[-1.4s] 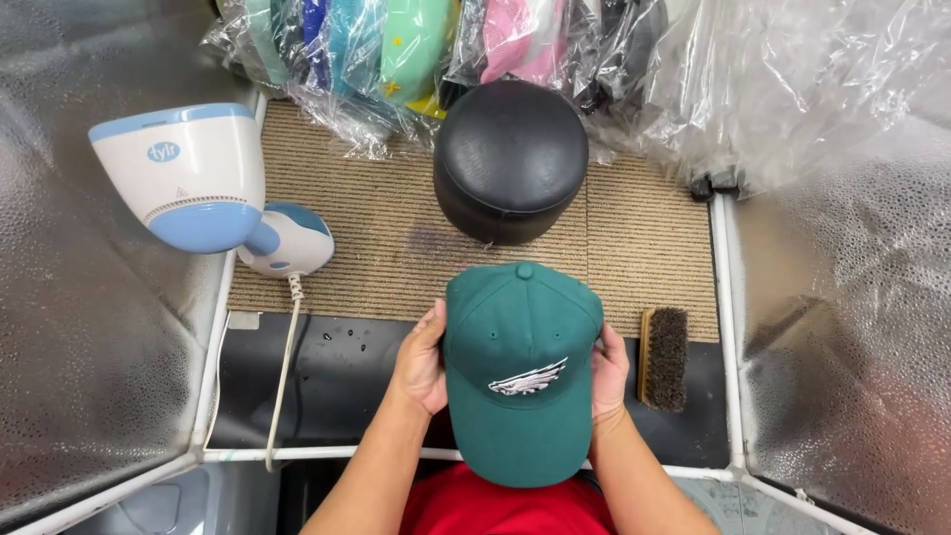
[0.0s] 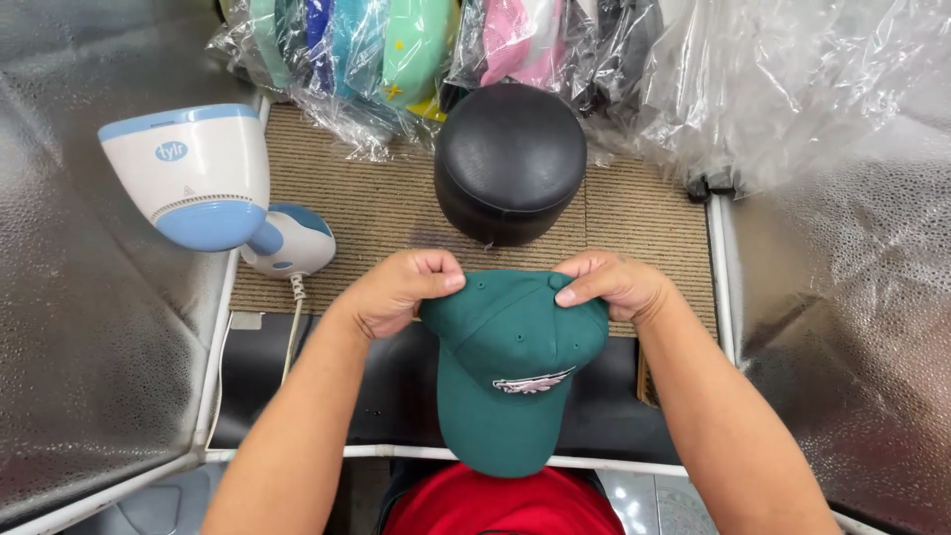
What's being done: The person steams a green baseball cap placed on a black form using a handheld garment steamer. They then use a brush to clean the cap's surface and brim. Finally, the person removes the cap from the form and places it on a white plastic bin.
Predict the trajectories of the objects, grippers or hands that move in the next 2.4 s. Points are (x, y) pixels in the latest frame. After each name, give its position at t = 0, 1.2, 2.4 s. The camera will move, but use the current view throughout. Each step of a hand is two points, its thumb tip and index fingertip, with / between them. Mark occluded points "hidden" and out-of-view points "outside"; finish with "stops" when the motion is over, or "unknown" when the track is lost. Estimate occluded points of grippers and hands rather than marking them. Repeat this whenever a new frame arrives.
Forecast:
green baseball cap: (513, 364) (452, 388) outside
left hand: (458, 282)/(456, 285) (307, 454)/(319, 426) outside
right hand: (571, 297)/(548, 290) (493, 313)/(465, 334) outside

